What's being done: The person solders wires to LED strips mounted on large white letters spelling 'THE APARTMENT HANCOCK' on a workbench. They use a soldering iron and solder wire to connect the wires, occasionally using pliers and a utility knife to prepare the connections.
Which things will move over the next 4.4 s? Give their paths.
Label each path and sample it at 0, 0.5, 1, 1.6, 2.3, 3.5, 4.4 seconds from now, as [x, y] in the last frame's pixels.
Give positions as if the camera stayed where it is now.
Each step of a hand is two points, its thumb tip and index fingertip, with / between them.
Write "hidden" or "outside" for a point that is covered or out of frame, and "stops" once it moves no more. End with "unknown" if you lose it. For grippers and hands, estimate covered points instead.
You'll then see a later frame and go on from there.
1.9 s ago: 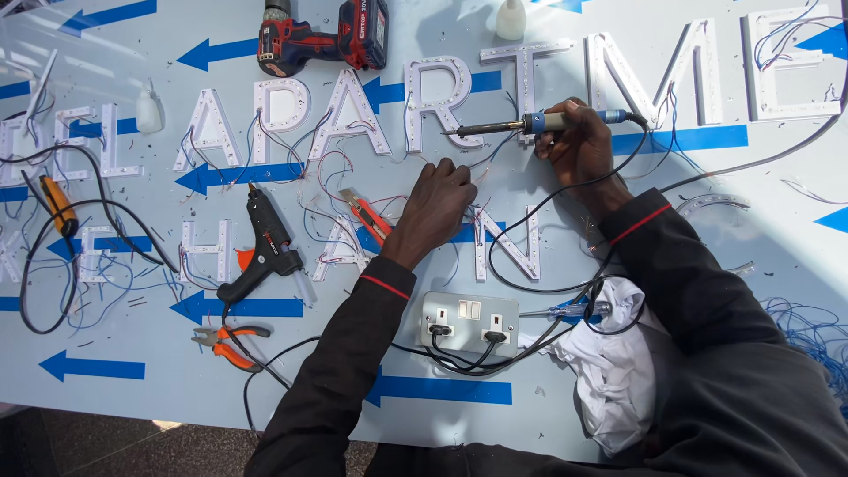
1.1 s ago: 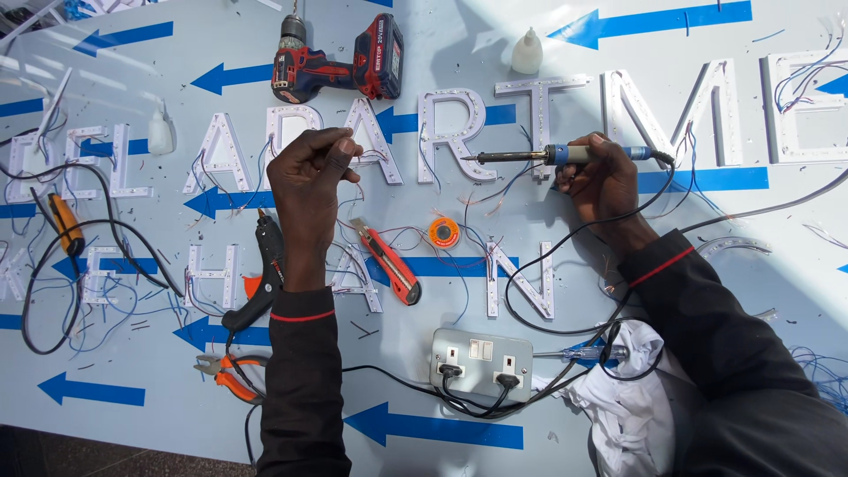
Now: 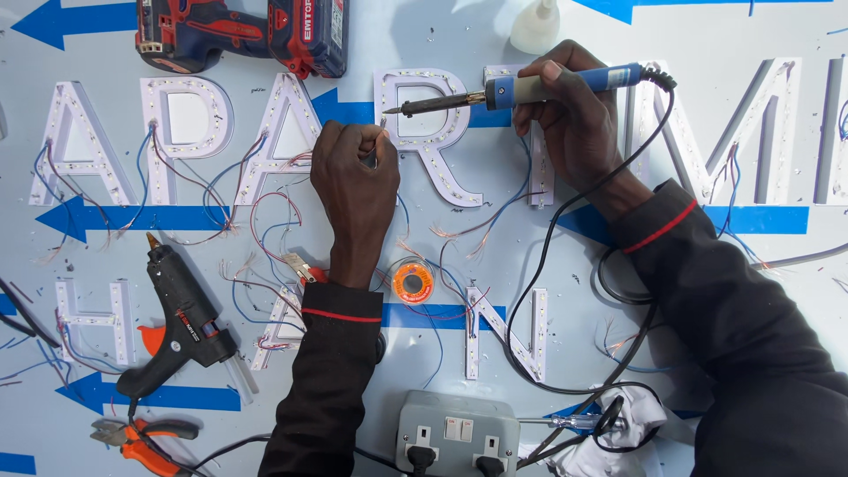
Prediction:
blue-handled soldering iron: [502, 91] [491, 105] [490, 109] [488, 113] [490, 111] [496, 99] [565, 106]
reddish-brown wire: [305, 160] [309, 158] [310, 159] [311, 160] [310, 156] [306, 151] [354, 158]
left hand: [379, 138]/[381, 139] [382, 138]/[381, 144] [378, 138]/[380, 145] [392, 135]/[381, 135] [398, 137]/[384, 138] [382, 136]/[377, 142] [360, 220]/[349, 173]
right hand: [547, 69]/[529, 80] [533, 88]/[519, 89] [530, 92]/[517, 95] [531, 97]/[512, 98] [533, 95]/[514, 96] [541, 84]/[524, 86] [641, 89]/[595, 85]

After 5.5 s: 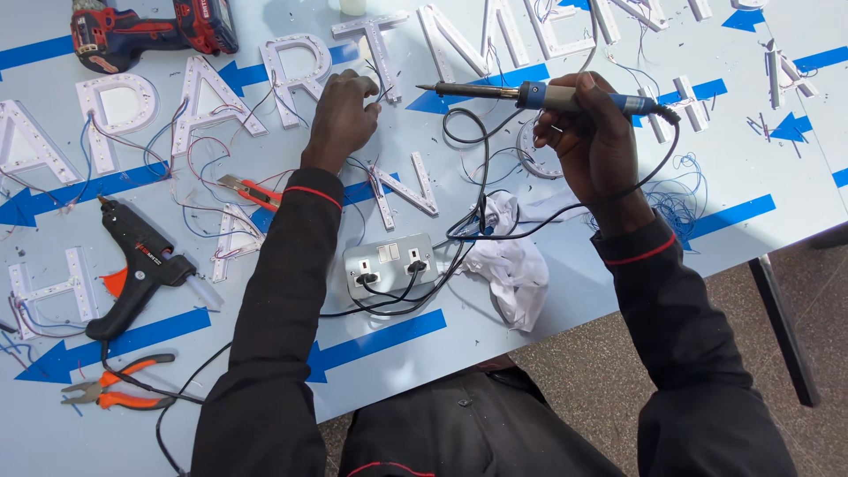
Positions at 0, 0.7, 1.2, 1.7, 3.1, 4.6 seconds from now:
blue-handled soldering iron: [534, 95] [504, 70] [500, 75] [472, 105] [468, 92] [459, 99]
dark brown wire: [368, 120] [368, 120] [368, 120] [368, 120] [381, 97] [385, 94]
left hand: [380, 107]/[376, 88] [388, 93]/[388, 93] [274, 94]/[272, 82] [201, 148]/[184, 125] [376, 82]/[378, 83] [376, 84]/[383, 78]
right hand: [583, 81]/[555, 90] [540, 57]/[516, 69] [536, 61]/[514, 71] [507, 91]/[484, 101] [499, 90]/[483, 90] [483, 101]/[478, 101]

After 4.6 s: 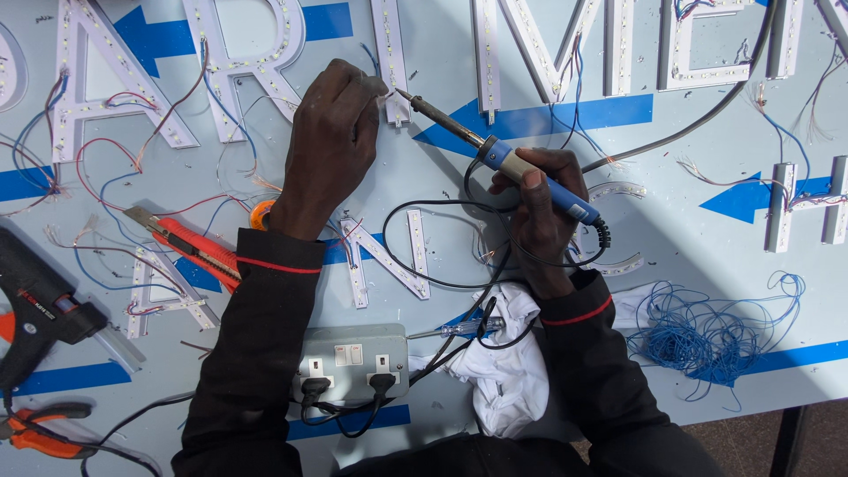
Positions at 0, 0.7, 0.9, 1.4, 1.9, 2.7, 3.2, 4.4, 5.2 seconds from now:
blue-handled soldering iron: [496, 154] [496, 152] [497, 151] [509, 149] [616, 157] outside outside outside outside
dark brown wire: [388, 95] [387, 95] [387, 96] [371, 126] stops
thin red and white wire piece: hidden hidden hidden hidden hidden hidden [373, 121] [357, 45] [357, 47]
left hand: [370, 95]/[383, 88] [374, 92]/[380, 92] [375, 94]/[384, 86] [348, 88]/[353, 87] [122, 189]/[121, 191] [339, 37]/[340, 44] [388, 119]/[374, 123] [369, 43]/[360, 49] [368, 45]/[360, 50]
right hand: [531, 177]/[524, 159] [533, 177]/[525, 158] [535, 175]/[527, 157] [553, 171]/[538, 154] [677, 173]/[636, 161] outside outside outside outside

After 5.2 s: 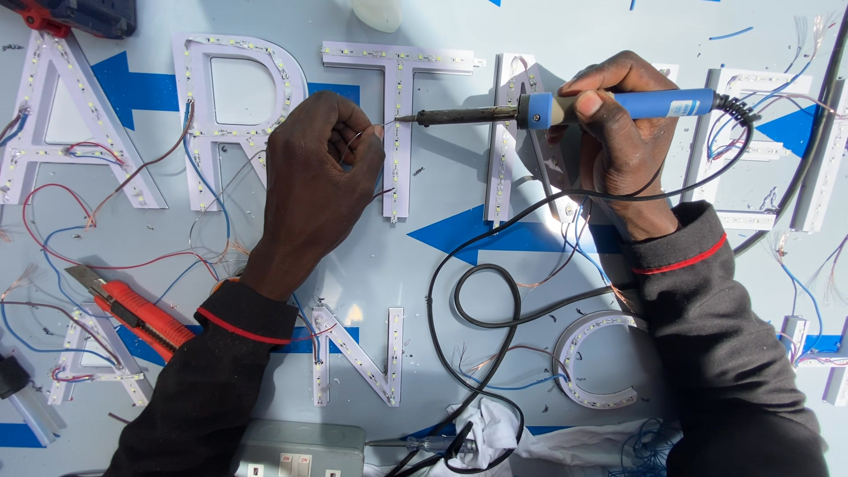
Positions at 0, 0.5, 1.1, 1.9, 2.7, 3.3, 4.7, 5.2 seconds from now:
blue-handled soldering iron: [538, 110] [539, 106] [540, 107] [545, 108] [547, 111] [546, 110] [553, 108] [687, 10]
thin red and white wire piece: [360, 134] [362, 134] [363, 135] [371, 137] [372, 134] [372, 137] [375, 147] [365, 144]
right hand: [584, 93]/[571, 90] [588, 87]/[573, 86] [589, 89]/[574, 86] [597, 85]/[584, 87] [597, 89]/[585, 90] [596, 88]/[584, 89] [608, 84]/[590, 88] [776, 7]/[715, 6]

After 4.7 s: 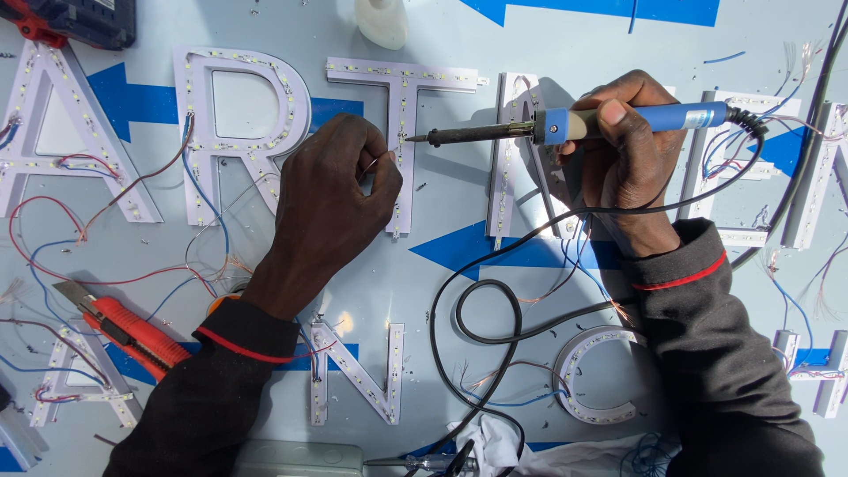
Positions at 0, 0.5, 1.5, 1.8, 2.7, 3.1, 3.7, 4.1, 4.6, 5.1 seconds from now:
blue-handled soldering iron: [553, 126] [686, 37] [538, 172] [542, 156] [568, 121] [559, 123] [562, 129] [564, 131] [556, 97] [551, 107]
short blue wire: hidden hidden [362, 219] [362, 226] [376, 158] [367, 168] [357, 136] [331, 145] [327, 142] [387, 159]
left hand: [382, 157]/[373, 166] [379, 153]/[370, 158] [317, 239]/[319, 229] [311, 222]/[311, 209] [387, 168]/[384, 140] [380, 178]/[387, 150] [376, 144]/[377, 141] [334, 148]/[349, 129] [302, 159]/[326, 137] [392, 156]/[390, 155]
right hand: [608, 104]/[589, 107] [772, 37]/[712, 34] [592, 200]/[577, 161] [608, 179]/[578, 144] [629, 129]/[596, 111] [622, 134]/[589, 114] [614, 149]/[594, 130] [617, 150]/[597, 131] [620, 100]/[593, 90] [606, 99]/[586, 94]

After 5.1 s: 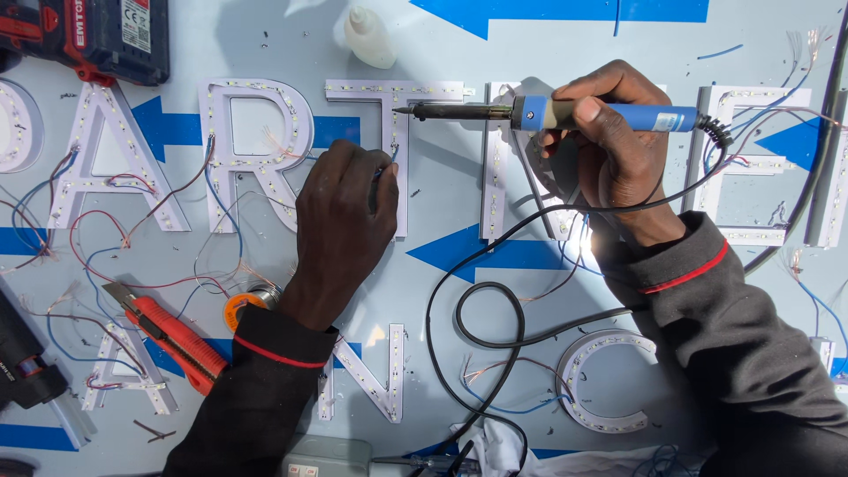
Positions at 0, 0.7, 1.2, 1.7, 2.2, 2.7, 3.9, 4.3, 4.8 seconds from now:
blue-handled soldering iron: [531, 113] [527, 135] [529, 134] [532, 134] [533, 130] [534, 129] [542, 115] [528, 129] [522, 135]
short blue wire: [382, 170] [380, 176] [378, 177] [386, 173] [387, 178] [386, 180] [364, 169] [391, 158] [390, 160]
right hand: [581, 102]/[566, 99] [573, 119]/[557, 117] [575, 120]/[559, 117] [577, 118]/[562, 114] [582, 113]/[565, 110] [582, 112]/[567, 110] [593, 97]/[579, 99] [574, 116]/[560, 109] [567, 123]/[553, 116]

